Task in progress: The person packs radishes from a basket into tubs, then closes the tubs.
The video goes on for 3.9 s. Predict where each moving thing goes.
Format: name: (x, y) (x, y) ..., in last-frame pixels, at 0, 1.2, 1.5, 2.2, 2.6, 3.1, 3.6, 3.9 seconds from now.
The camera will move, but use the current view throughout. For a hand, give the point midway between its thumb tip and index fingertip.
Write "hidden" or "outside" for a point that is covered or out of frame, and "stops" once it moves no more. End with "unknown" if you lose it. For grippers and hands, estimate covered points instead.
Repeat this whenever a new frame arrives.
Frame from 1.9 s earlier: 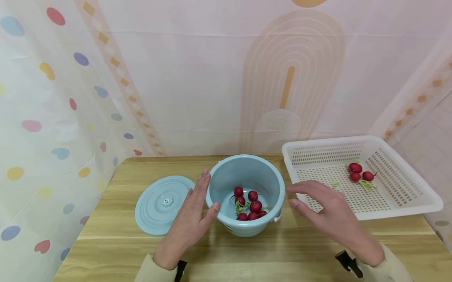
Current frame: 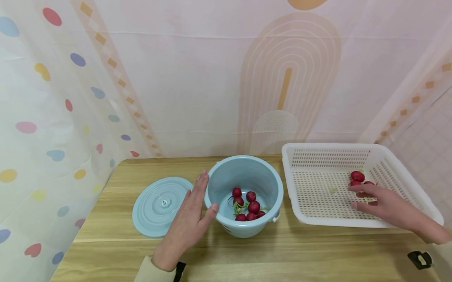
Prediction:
red radish: (357, 176) (357, 176) (357, 176) (355, 176) (357, 167) (351, 163) (338, 168) (328, 173)

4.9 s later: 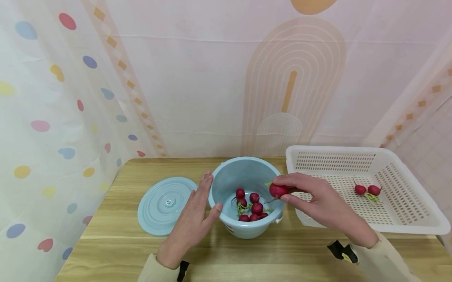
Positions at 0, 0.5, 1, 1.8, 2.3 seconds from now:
red radish: (279, 190) (260, 194) (255, 197) (248, 207) (248, 207)
right hand: (267, 191) (247, 198) (241, 200) (252, 197) (283, 188)

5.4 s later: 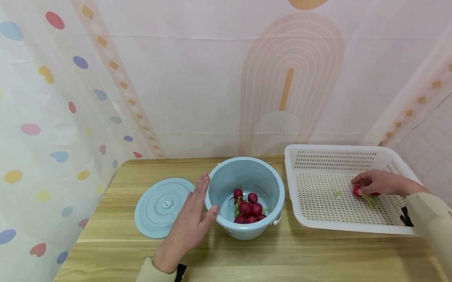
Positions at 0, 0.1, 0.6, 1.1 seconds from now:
red radish: (358, 190) (357, 190) (356, 183) (353, 170)
right hand: (343, 188) (343, 189) (342, 182) (339, 169)

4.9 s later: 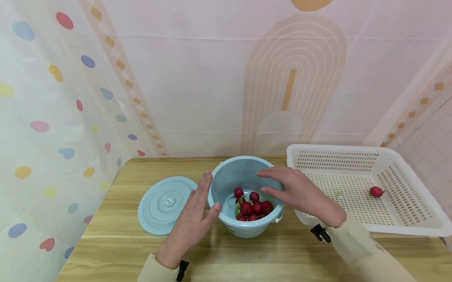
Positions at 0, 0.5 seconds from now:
right hand: (249, 183) (272, 182)

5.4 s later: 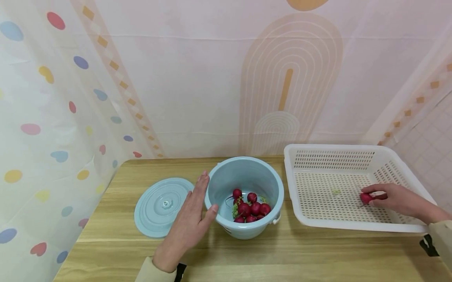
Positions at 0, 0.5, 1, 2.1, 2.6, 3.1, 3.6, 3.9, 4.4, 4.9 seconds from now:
red radish: (366, 198) (366, 201) (367, 195) (357, 178) (345, 178) (325, 178) (304, 179) (291, 179) (271, 182) (258, 184)
right hand: (353, 197) (351, 201) (353, 196) (344, 180) (333, 180) (313, 181) (291, 182) (280, 182) (261, 184) (247, 186)

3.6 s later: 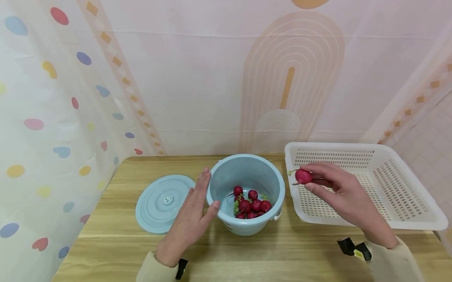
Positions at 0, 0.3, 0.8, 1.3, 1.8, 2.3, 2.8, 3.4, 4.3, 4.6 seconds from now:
red radish: (304, 176) (291, 177) (271, 179) (259, 181) (254, 208) stops
left hand: (205, 186) (205, 186) (205, 186) (205, 186) (205, 186) (198, 188) (154, 194) (126, 194) (131, 197) (133, 197)
right hand: (292, 180) (281, 180) (262, 181) (248, 184) (245, 186) (254, 184) (231, 209) (171, 235) (182, 200) (182, 199)

